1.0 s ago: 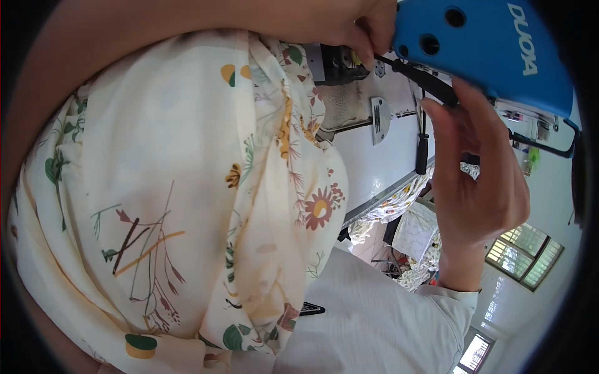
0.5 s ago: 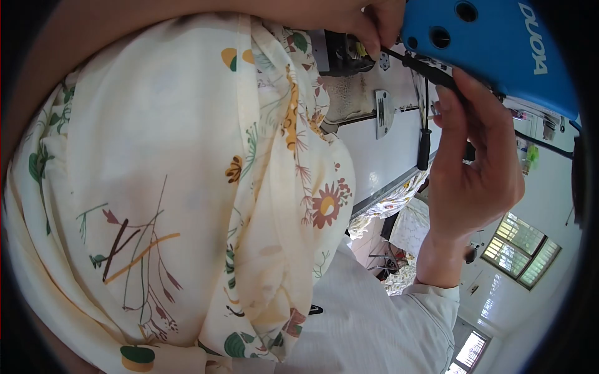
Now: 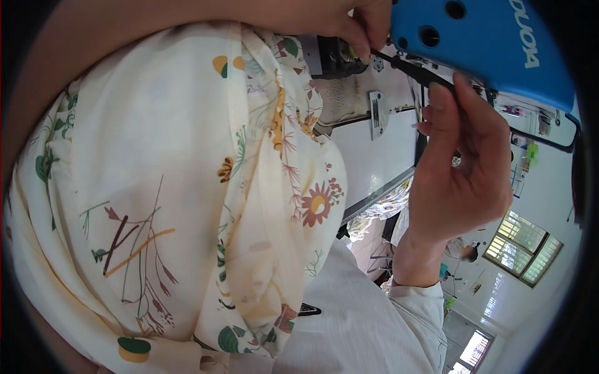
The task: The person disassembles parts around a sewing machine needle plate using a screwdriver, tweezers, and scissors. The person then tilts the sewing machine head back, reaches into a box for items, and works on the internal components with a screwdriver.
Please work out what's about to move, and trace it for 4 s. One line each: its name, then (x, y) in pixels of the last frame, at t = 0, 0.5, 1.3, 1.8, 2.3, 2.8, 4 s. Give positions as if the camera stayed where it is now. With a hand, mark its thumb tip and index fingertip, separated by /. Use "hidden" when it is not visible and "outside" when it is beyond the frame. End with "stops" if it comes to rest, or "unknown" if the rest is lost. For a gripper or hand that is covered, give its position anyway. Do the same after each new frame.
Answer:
black screwdriver with yellow end: (423, 77) (431, 88) (420, 67) (417, 63) (416, 65) (417, 63) (418, 50)
left hand: (362, 51)/(372, 51) (360, 53)/(369, 50) (366, 50)/(368, 37) (356, 53)/(361, 43) (361, 48)/(366, 35) stops
right hand: (443, 92)/(455, 78) (446, 106)/(451, 97) (445, 78)/(457, 68) (440, 74)/(451, 61) (441, 78)/(451, 63) (439, 70)/(456, 60) (445, 64)/(456, 58)

